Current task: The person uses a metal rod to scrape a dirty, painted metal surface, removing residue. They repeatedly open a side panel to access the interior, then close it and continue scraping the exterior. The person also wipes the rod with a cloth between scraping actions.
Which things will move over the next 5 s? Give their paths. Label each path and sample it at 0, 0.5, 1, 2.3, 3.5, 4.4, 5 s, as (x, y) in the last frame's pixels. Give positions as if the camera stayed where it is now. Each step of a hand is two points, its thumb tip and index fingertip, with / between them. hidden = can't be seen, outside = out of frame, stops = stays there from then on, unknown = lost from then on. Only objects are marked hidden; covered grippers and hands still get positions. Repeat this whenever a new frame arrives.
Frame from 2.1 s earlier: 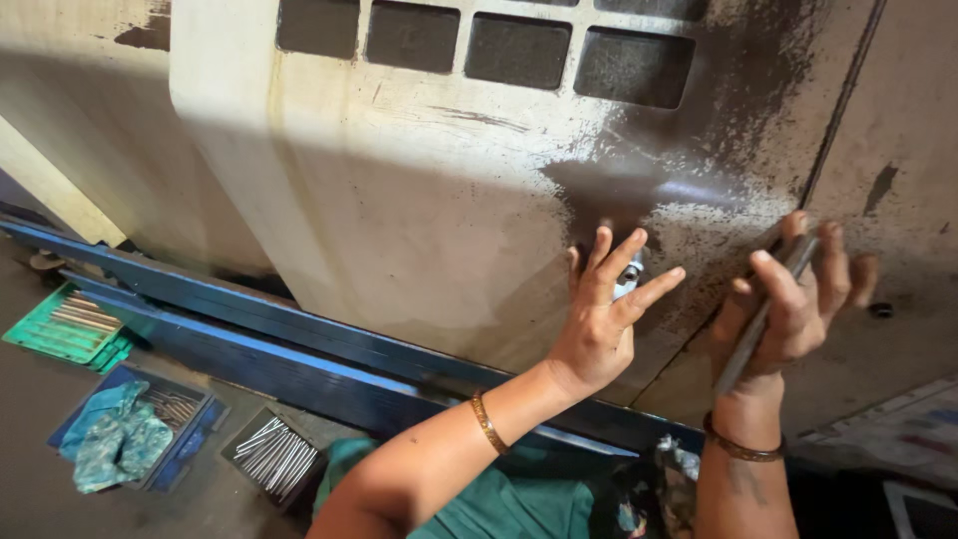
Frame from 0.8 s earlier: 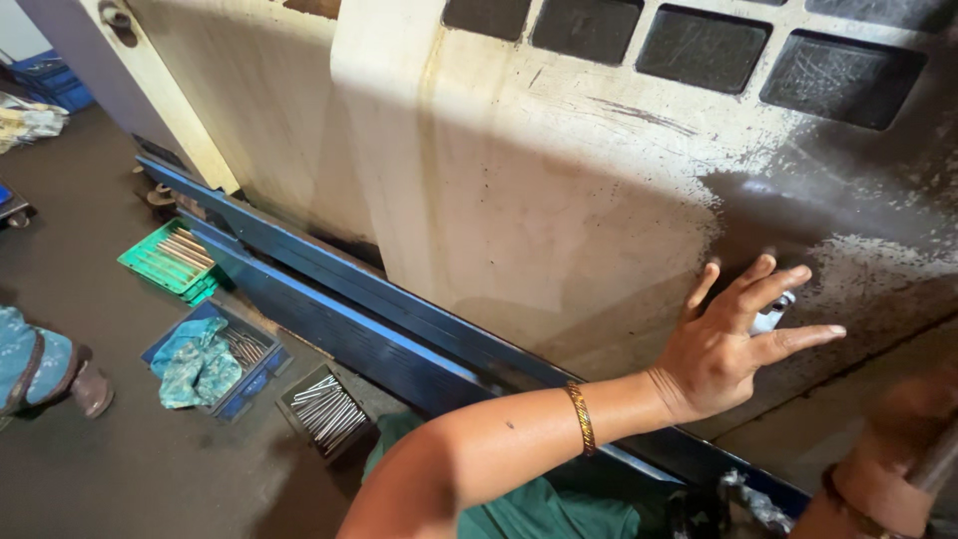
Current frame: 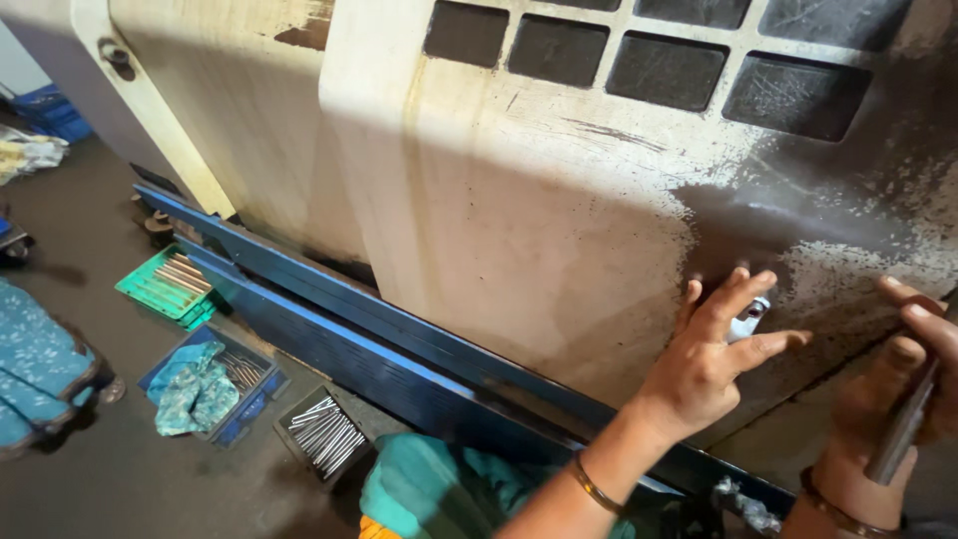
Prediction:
dull steel rod: (907, 412) (907, 385) (936, 397) (948, 392) outside outside outside
left hand: (735, 348)/(784, 350) (733, 351)/(777, 359) (736, 359)/(789, 360) (745, 375)/(781, 373) (732, 372)/(785, 374) stops
right hand: (904, 358)/(911, 321) (878, 351)/(890, 326) (913, 354)/(925, 331) (953, 327)/outside outside outside outside

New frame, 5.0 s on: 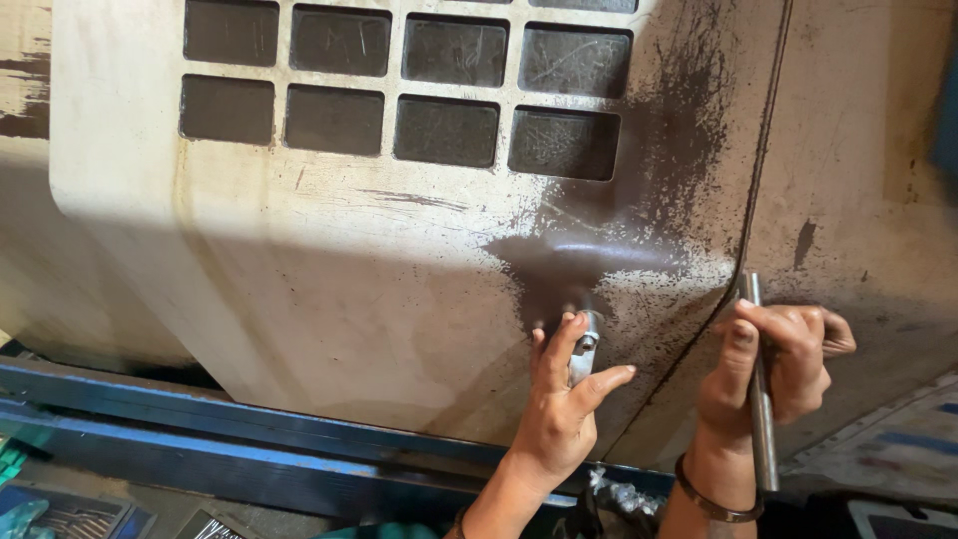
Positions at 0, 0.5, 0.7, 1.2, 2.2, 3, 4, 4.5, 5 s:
cream sliding machine door with window grid: (413, 199) (413, 199) (413, 199) (413, 199) (413, 199) (416, 198) (327, 201) (291, 199) (282, 190)
dull steel rod: (757, 382) (771, 385) (777, 385) (775, 374) (749, 356) (764, 349) (847, 382) (702, 346) (618, 252)
left hand: (592, 377)/(627, 373) (591, 377)/(628, 374) (591, 377)/(628, 374) (587, 378)/(628, 373) (587, 381)/(629, 374) (576, 386)/(608, 379) (478, 361)/(505, 338) (442, 368)/(467, 332) (436, 366)/(462, 330)
right hand: (747, 321)/(745, 308) (757, 321)/(756, 310) (764, 319)/(763, 307) (767, 335)/(775, 307) (733, 309)/(748, 280) (754, 307)/(766, 283) (829, 338)/(833, 298) (669, 342)/(647, 318) (623, 203)/(595, 195)

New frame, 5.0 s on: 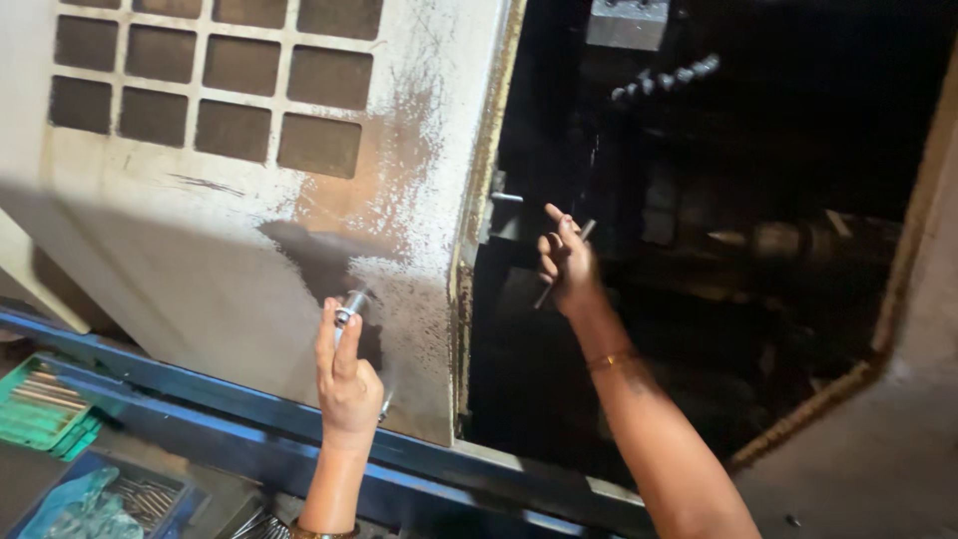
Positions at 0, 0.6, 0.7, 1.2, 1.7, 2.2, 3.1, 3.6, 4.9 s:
cream sliding machine door with window grid: (207, 184) (205, 183) (205, 183) (205, 183) (205, 183) (205, 183) (205, 183) (205, 183) (162, 203)
dull steel rod: (564, 265) (545, 227) (545, 230) (540, 207) (527, 200) (519, 198) (514, 195) (516, 197) (477, 206)
shiny machined steel rod: (506, 196) (537, 209) (553, 214) (514, 229) (507, 224) (515, 222) (503, 222) (505, 225) (608, 251)
left hand: (348, 353)/(354, 317) (345, 347)/(351, 314) (345, 349)/(351, 314) (343, 349)/(351, 315) (344, 347)/(351, 314) (346, 346)/(354, 315) (351, 345)/(358, 317) (351, 349)/(357, 320) (320, 342)/(319, 305)
right hand: (566, 216)/(546, 208) (587, 205)/(567, 201) (601, 203)/(566, 198) (580, 194)/(540, 201) (536, 177)/(510, 202) (491, 222)/(544, 200) (485, 232)/(541, 200) (485, 236)/(542, 201) (588, 272)/(591, 226)

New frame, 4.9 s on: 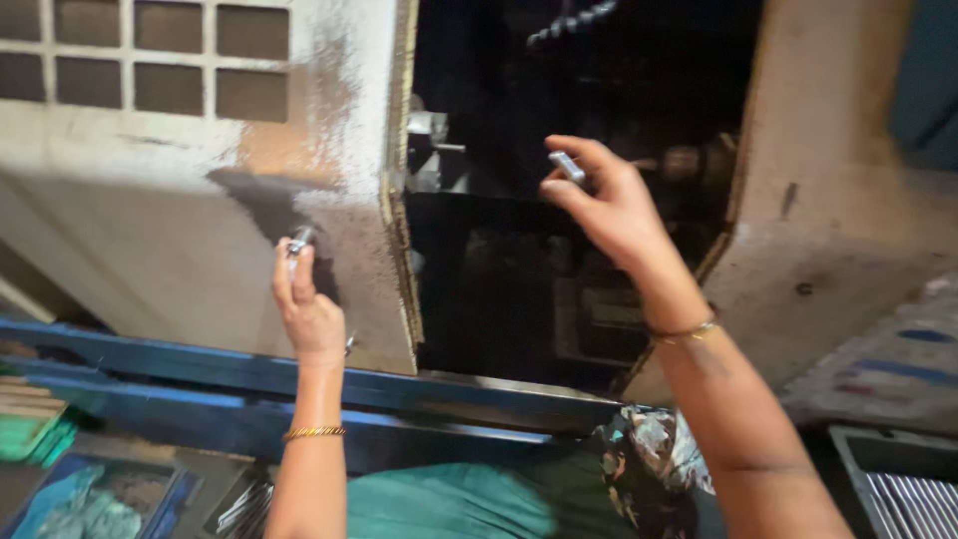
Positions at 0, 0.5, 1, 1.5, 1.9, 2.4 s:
cream sliding machine door with window grid: (135, 162) (225, 165) (252, 171) (314, 174) (323, 181) (341, 179)
shiny machined steel rod: (567, 168) outside outside (712, 228) (555, 335) (587, 419)
left hand: (309, 291)/(306, 250) (336, 305)/(331, 260) (381, 318)/(377, 279) (463, 330)/(469, 293) (474, 341)/(478, 310) (464, 371)/(455, 333)
right hand: (552, 189)/(551, 148) (935, 146)/outside outside (672, 222)/(675, 156) (551, 355)/(547, 322) (587, 387)/(581, 346)

